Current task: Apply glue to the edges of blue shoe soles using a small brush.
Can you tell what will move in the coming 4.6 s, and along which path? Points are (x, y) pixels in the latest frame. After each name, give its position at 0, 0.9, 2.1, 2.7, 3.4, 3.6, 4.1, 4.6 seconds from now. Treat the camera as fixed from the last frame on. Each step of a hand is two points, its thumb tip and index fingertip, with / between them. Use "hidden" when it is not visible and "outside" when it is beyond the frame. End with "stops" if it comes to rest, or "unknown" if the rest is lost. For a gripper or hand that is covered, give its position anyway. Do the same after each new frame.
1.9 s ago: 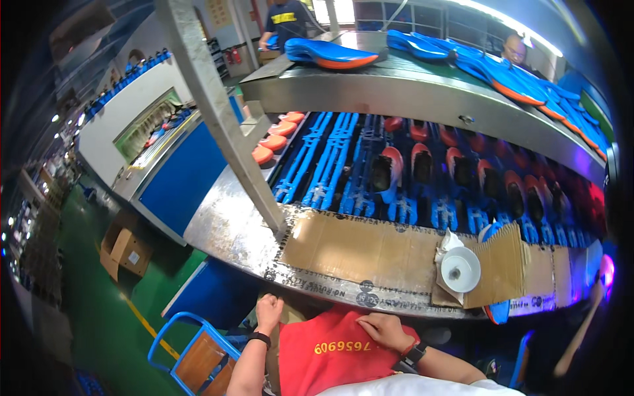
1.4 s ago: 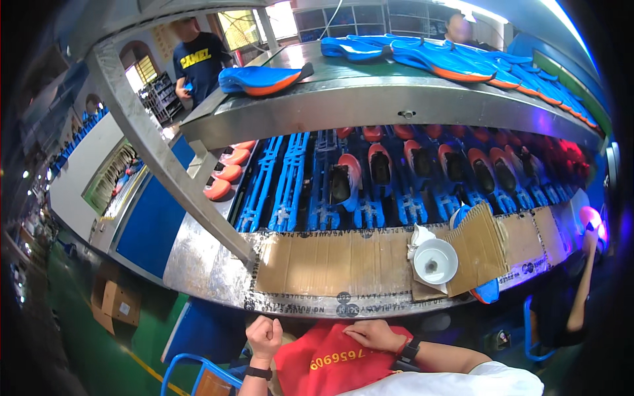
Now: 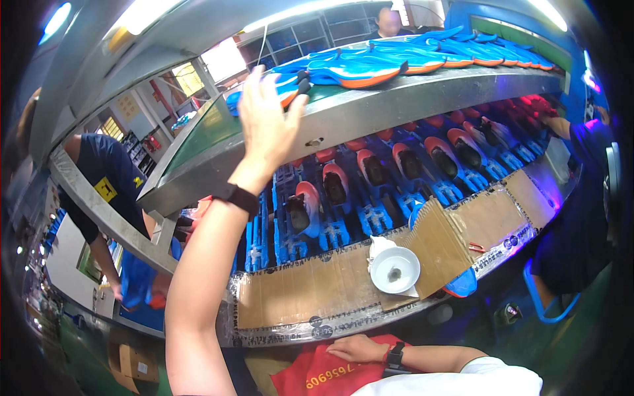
small glue brush: hidden hidden hidden hidden hidden (487, 251) (394, 273) (391, 276)
stack of blue shoe soles: hidden (191, 315) (178, 295) (250, 325) (308, 280) (306, 281) (311, 264) (311, 264)
left hand: (302, 97)/(275, 74) (392, 172)/(366, 123) (185, 316)/(196, 315) (263, 378)/(268, 366) (321, 330)/(312, 321) (305, 330)/(293, 319) (296, 332)/(284, 313) (318, 326)/(299, 304)
right hand: (331, 354)/(329, 351) (331, 356)/(329, 353) (368, 363)/(362, 362) (392, 342)/(391, 341) (475, 258)/(473, 243) (481, 248)/(481, 240) (402, 273)/(405, 269) (395, 272)/(397, 269)

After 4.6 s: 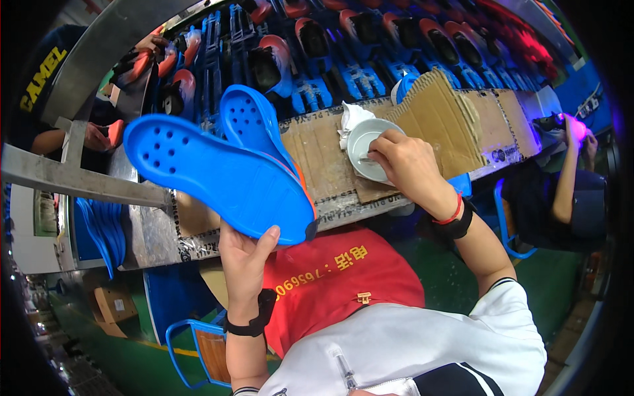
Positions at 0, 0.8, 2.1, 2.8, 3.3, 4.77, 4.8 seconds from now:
small glue brush: (369, 160) (337, 203) (347, 185) (399, 179) (356, 192) (333, 205) (334, 206)
stack of blue shoe soles: (103, 233) (103, 233) (103, 233) (103, 233) (103, 233) (170, 232) (167, 227)
blue shoe sole: (224, 181) (245, 125) (270, 123) hidden outside hidden hidden
left hand: (276, 228)/(247, 197) (303, 209)/(259, 176) (304, 203)/(262, 170) unknown
right hand: (374, 155)/(377, 152) (357, 205)/(357, 195) (366, 187)/(369, 177) (414, 178)/(419, 170) (372, 195)/(375, 189) (350, 204)/(352, 198) (351, 205)/(353, 198)

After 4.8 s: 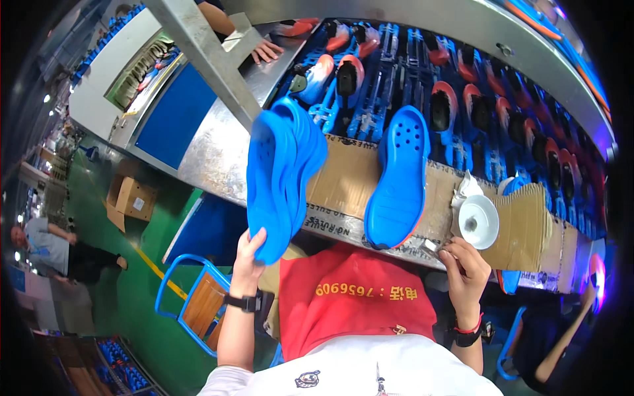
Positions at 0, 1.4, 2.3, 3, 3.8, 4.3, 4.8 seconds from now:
small glue brush: (433, 247) (474, 228) (436, 239) (467, 231) (467, 234) (455, 236) (448, 236)
stack of blue shoe soles: (282, 176) (321, 150) stops
blue shoe sole: hidden (379, 153) (426, 155) (430, 132) hidden hidden hidden
left hand: (261, 231)/(269, 221) (384, 219)/(364, 175) (412, 230)/(393, 184) (420, 219)/(394, 174) (350, 143)/(339, 115) (253, 170)/(247, 174) (355, 222)/(339, 190)
right hand: (445, 253)/(450, 249) (482, 229)/(484, 227) (447, 244)/(452, 239) (477, 233)/(483, 229) (480, 238)/(484, 234) (464, 242)/(469, 238) (460, 242)/(465, 237)

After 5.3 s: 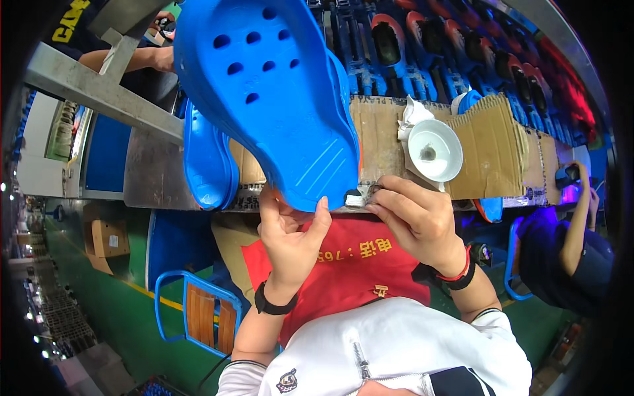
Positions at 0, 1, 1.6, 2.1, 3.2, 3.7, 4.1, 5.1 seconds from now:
small glue brush: (357, 200) (419, 170) (429, 155) (418, 155) (381, 194) (383, 183) (444, 169) (410, 178)
blue shoe sole: (277, 104) (270, 38) hidden hidden hidden hidden hidden hidden
blue shoe sole: hidden hidden hidden (317, 130) (331, 92) (337, 85) outside hidden
left hand: (322, 202)/(279, 168) (315, 157)/(253, 111) (302, 117)/(288, 93) (283, 142)/(274, 147) (350, 185)/(322, 148) (350, 180)/(321, 143) (349, 58)/(294, 20) (287, 154)/(290, 147)
right hand: (373, 206)/(379, 197) (436, 175)/(443, 166) (441, 160)/(445, 155) (426, 154)/(428, 151) (396, 199)/(402, 190) (399, 187)/(405, 179) (461, 179)/(467, 172) (425, 184)/(429, 178)

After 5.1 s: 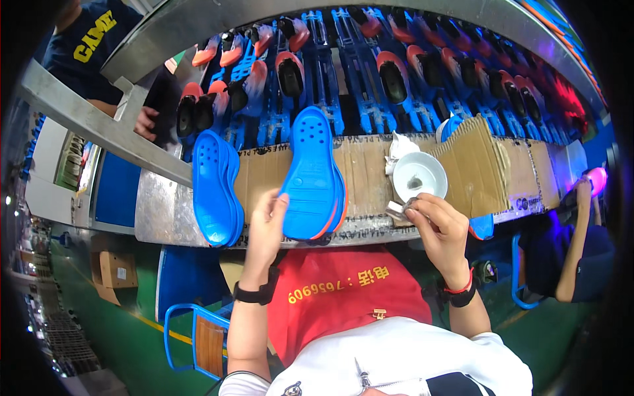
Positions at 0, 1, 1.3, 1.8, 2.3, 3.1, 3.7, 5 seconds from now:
small glue brush: (397, 209) (360, 234) (362, 222) (407, 208) (415, 206) (385, 215) (362, 226) (346, 225)
blue shoe sole: (310, 176) (317, 144) (317, 141) (287, 89) outside hidden hidden hidden
blue shoe sole: hidden hidden hidden hidden hidden hidden (252, 195) (272, 154)
left hand: (285, 195)/(287, 188) (335, 231)/(307, 198) (334, 225)/(306, 194) (314, 194)/(266, 150) outside (192, 210)/(182, 203) (276, 239)/(259, 215) (308, 243)/(271, 216)
right hand: (411, 213)/(415, 207) (374, 237)/(377, 227) (376, 226)/(379, 218) (424, 209)/(428, 203) (430, 208)/(434, 203) (399, 221)/(403, 214) (377, 231)/(380, 223) (361, 231)/(364, 223)

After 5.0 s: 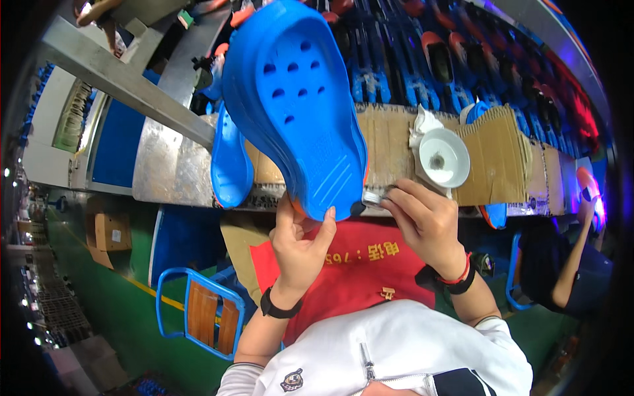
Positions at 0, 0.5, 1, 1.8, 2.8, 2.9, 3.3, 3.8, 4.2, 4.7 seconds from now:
small glue brush: (373, 198) (418, 185) (424, 179) (432, 165) (391, 205) (393, 203) (395, 192) (433, 187) stops
blue shoe sole: (302, 114) outside outside hidden hidden hidden hidden hidden hidden hidden
blue shoe sole: (342, 143) (342, 143) (342, 143) (329, 138) (344, 105) (343, 106) (345, 99) (311, 3) outside outside
left hand: (330, 213)/(294, 180) outside outside (329, 191)/(324, 161) (364, 196)/(337, 153) (365, 196)/(338, 154) (362, 194)/(336, 155) (335, 124)/(280, 66) outside unknown
right hand: (388, 205)/(393, 197) (432, 191)/(437, 188) (437, 185)/(442, 181) (439, 169)/(441, 166) (406, 210)/(412, 202) (407, 209)/(413, 200) (409, 199)/(415, 191) (445, 192)/(452, 187) (451, 191)/(456, 187) (443, 198)/(448, 192)

